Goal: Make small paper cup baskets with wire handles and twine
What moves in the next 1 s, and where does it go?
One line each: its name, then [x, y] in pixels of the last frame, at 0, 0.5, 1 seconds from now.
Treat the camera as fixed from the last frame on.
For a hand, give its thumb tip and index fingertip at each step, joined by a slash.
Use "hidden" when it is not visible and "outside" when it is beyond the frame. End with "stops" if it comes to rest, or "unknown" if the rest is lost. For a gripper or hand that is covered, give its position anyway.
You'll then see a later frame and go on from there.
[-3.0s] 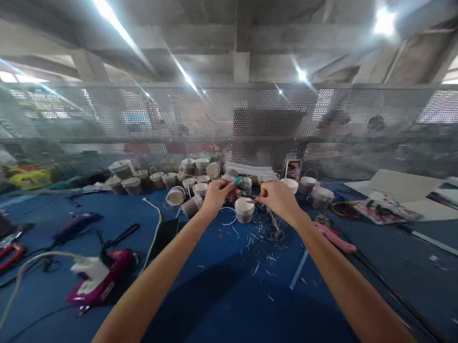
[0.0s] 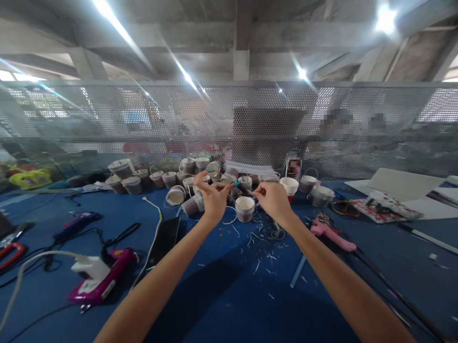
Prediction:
small teal tool: [236, 184] [223, 169] hidden
left hand: [231, 183]/[210, 172] [228, 183]/[222, 170] [229, 193]/[235, 182]

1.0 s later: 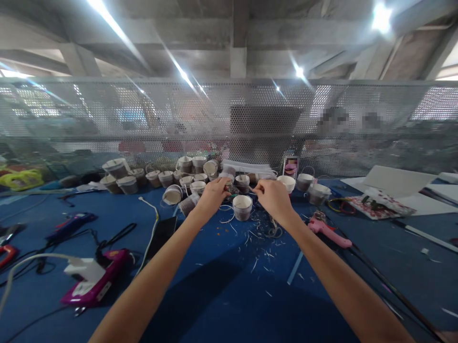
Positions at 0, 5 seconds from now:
short piece of twine: [247, 190] [236, 186]

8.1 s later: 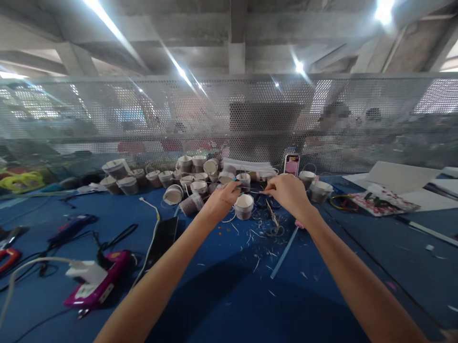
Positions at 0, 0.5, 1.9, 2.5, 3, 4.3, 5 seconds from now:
right hand: [266, 191]/[267, 192] [263, 191]/[268, 193] [260, 199]/[268, 198] [262, 200]/[265, 201] [260, 199]/[266, 200] [258, 200]/[257, 202] [258, 210]/[251, 209]

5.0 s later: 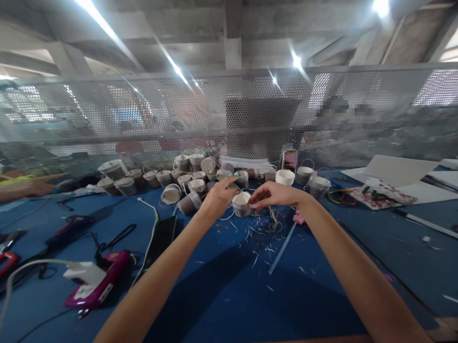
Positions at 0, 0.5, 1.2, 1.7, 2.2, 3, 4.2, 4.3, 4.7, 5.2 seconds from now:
small teal tool: [235, 176] [239, 185] [238, 178] hidden hidden hidden hidden hidden hidden hidden
right hand: [255, 207]/[248, 206] [256, 200]/[258, 202] [251, 197]/[257, 199] [256, 201]/[254, 203] [252, 197]/[257, 197] [256, 199]/[257, 200] [251, 192]/[260, 193] [251, 192]/[259, 193] [257, 196]/[255, 199] [253, 195]/[258, 195]

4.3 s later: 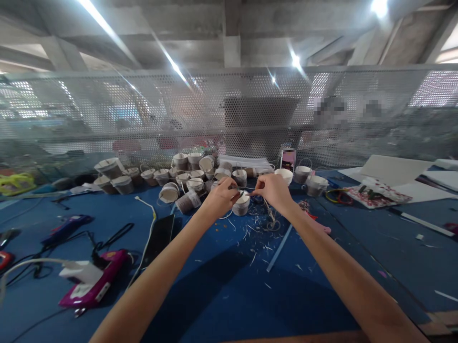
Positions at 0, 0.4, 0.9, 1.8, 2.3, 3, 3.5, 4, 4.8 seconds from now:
right hand: [249, 191]/[257, 192] [255, 195]/[253, 198] [251, 194]/[256, 194] [253, 191]/[254, 192] [253, 190]/[257, 191] [251, 194]/[254, 195] [254, 187]/[257, 190] [257, 186]/[255, 191] [249, 192]/[252, 193]

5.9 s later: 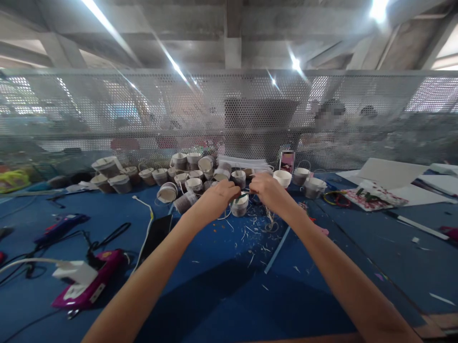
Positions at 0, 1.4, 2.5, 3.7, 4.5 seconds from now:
small teal tool: hidden [242, 192] [247, 194] [189, 238] hidden
short piece of twine: [245, 191] [252, 180] [251, 189] [256, 174] [256, 175]
twine-wrapped paper cup basket: [184, 203] [184, 203] [184, 203] [185, 233] [207, 187]
left hand: [236, 194]/[238, 198] [238, 191]/[239, 195] [242, 195]/[243, 201] [200, 227]/[208, 208] [214, 190]/[214, 178]
right hand: [251, 188]/[254, 199] [253, 180]/[258, 186] [253, 198]/[256, 197] [258, 174]/[265, 177] [256, 174]/[264, 177]

